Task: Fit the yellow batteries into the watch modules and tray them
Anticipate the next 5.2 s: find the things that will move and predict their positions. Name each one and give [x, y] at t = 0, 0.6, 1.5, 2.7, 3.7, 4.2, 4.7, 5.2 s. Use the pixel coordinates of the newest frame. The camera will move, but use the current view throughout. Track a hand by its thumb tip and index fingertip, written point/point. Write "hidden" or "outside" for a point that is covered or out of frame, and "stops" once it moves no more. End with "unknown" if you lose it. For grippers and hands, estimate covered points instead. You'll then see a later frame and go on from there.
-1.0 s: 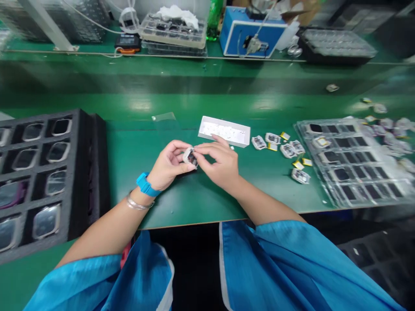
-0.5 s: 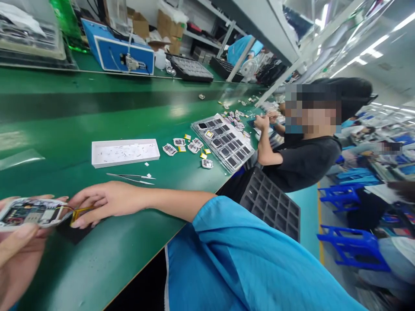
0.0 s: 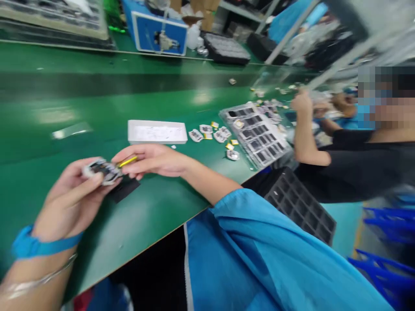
white watch module: [102, 172] [126, 182] [91, 183] [111, 182] [112, 184] [116, 181] [109, 177] [109, 174]
yellow-edged battery: [128, 162] [116, 166] [88, 163] [106, 162] [109, 163] [112, 162] [104, 171] [108, 170]
left hand: [107, 173]/[101, 163] [127, 182]/[128, 171] [95, 173]/[93, 173] [113, 172]/[107, 171] [115, 172]/[110, 172] [117, 174]/[117, 169] [110, 174]/[115, 164] [119, 172]/[115, 161]
right hand: [124, 175]/[114, 166] [111, 173]/[113, 169] [118, 182]/[113, 183] [114, 177]/[126, 170] [118, 180]/[113, 176] [115, 163]/[119, 164] [111, 175]/[111, 183] [115, 180]/[106, 159]

